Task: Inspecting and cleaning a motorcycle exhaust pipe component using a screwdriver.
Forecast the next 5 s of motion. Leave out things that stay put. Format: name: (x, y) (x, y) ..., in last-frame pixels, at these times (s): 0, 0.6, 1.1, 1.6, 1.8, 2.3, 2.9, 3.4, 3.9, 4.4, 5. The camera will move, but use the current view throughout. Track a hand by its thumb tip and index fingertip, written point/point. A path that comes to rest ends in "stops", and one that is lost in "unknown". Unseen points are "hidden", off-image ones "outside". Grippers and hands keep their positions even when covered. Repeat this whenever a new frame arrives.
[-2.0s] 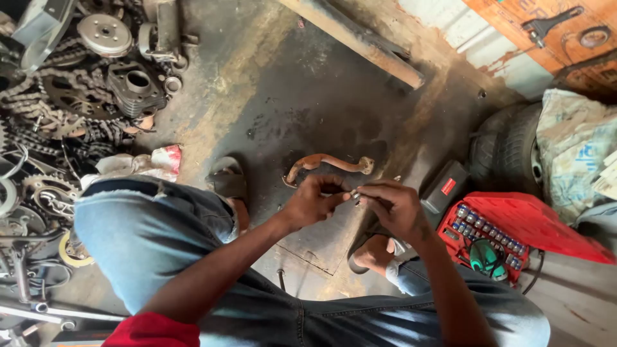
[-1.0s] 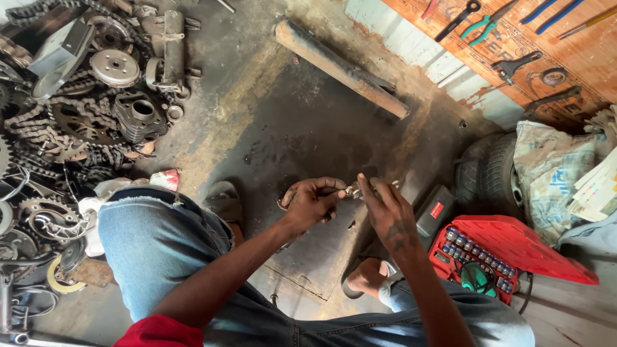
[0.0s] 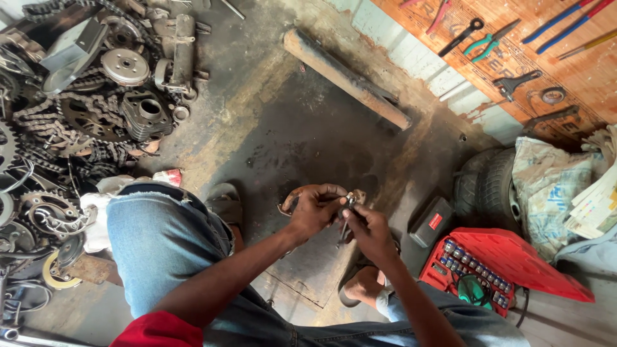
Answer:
small silver combination wrench: (346, 222) (375, 197) (343, 224) (369, 204) (373, 202) (377, 202) (374, 218) (346, 221) (378, 214) (349, 221) (379, 201)
left hand: (347, 201)/(350, 199) (348, 205)/(348, 202) (345, 202)/(349, 199) (343, 202)/(344, 193) (344, 204)/(346, 191) (349, 209)/(354, 200) (350, 206)/(359, 196) (345, 196)/(349, 185) (350, 204)/(354, 199) (348, 201)/(351, 199) (349, 206)/(352, 203)
right hand: (347, 214)/(339, 205) (372, 212)/(359, 187) (346, 213)/(339, 204) (370, 210)/(364, 192) (374, 212)/(359, 195) (371, 214)/(357, 195) (364, 211)/(359, 198) (353, 210)/(348, 200) (369, 206)/(363, 192) (356, 207)/(348, 202) (368, 208)/(363, 194)

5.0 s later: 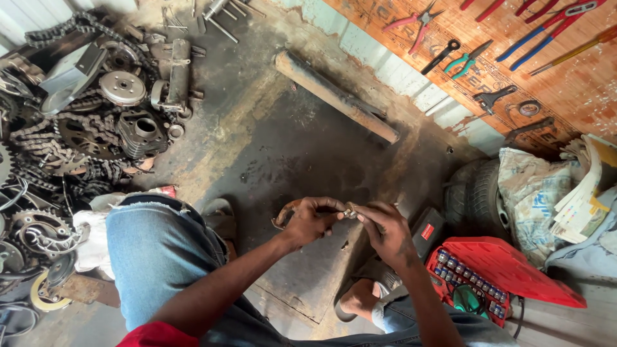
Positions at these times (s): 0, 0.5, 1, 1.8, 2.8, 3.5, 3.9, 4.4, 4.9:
small silver combination wrench: (372, 209) (359, 227) (367, 220) (339, 234) (352, 231) (373, 222) (372, 213) (339, 234) (371, 222)
right hand: (361, 216)/(356, 204) (354, 219)/(350, 210) (356, 217)/(354, 208) (351, 214)/(337, 212) (353, 217)/(348, 211) (359, 218)/(355, 205) (356, 221)/(352, 208) (351, 214)/(343, 210) (355, 219)/(355, 208)

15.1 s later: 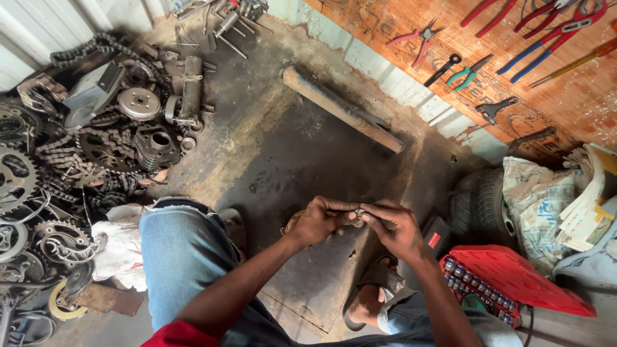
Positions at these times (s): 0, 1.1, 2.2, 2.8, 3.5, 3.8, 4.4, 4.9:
small silver combination wrench: (379, 219) (369, 216) (353, 222) (374, 211) (370, 215) (369, 216) (374, 211) (384, 212)
long ring spanner: (322, 232) (320, 243) (318, 251) (324, 232) (321, 236) (324, 235) (321, 234) (324, 229)
small bolt with nut: (359, 212) (350, 202) (345, 202) (357, 195) (354, 198) (354, 198) (355, 196) (361, 207)
left hand: (356, 216)/(361, 206) (342, 199)/(345, 195) (340, 194)/(346, 204) (349, 200)/(355, 187) (347, 203)/(351, 189) (349, 204)/(354, 187) (349, 201)/(356, 192) (354, 210)/(362, 201)
right hand: (365, 217)/(362, 203) (357, 213)/(356, 195) (347, 212)/(347, 197) (362, 207)/(361, 193) (357, 211)/(358, 193) (358, 211)/(358, 195) (357, 208)/(358, 190) (368, 219)/(362, 196)

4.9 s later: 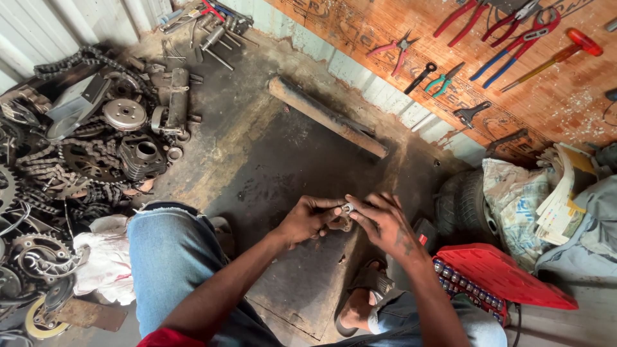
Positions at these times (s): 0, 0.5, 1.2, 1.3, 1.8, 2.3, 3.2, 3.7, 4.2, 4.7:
small silver combination wrench: (368, 211) (366, 215) (363, 216) (363, 216) (362, 216) (350, 218) (358, 208) (352, 213) (349, 216) (354, 248)
long ring spanner: (312, 230) (307, 235) (302, 237) (302, 237) (305, 232) (303, 233) (309, 223) (310, 225) (307, 222) (301, 242)
small bolt with nut: (347, 207) (345, 207) (340, 207) (340, 208) (340, 204) (332, 207) (336, 196) (336, 197) (329, 195) (322, 210)
left hand: (340, 210)/(348, 202) (340, 211)/(350, 203) (335, 211)/(333, 226) (335, 210)/(338, 222) (336, 210)/(336, 222) (327, 211)/(326, 212) (334, 203)/(335, 192) (331, 204)/(331, 190) (326, 202)/(325, 191) (318, 220)/(320, 209)
right hand: (354, 219)/(347, 196) (351, 218)/(346, 193) (348, 217)/(341, 196) (348, 218)/(341, 196) (348, 213)/(344, 193) (337, 214)/(338, 198) (343, 206)/(356, 195) (344, 207)/(346, 194) (342, 223)/(341, 213) (352, 252)/(357, 250)

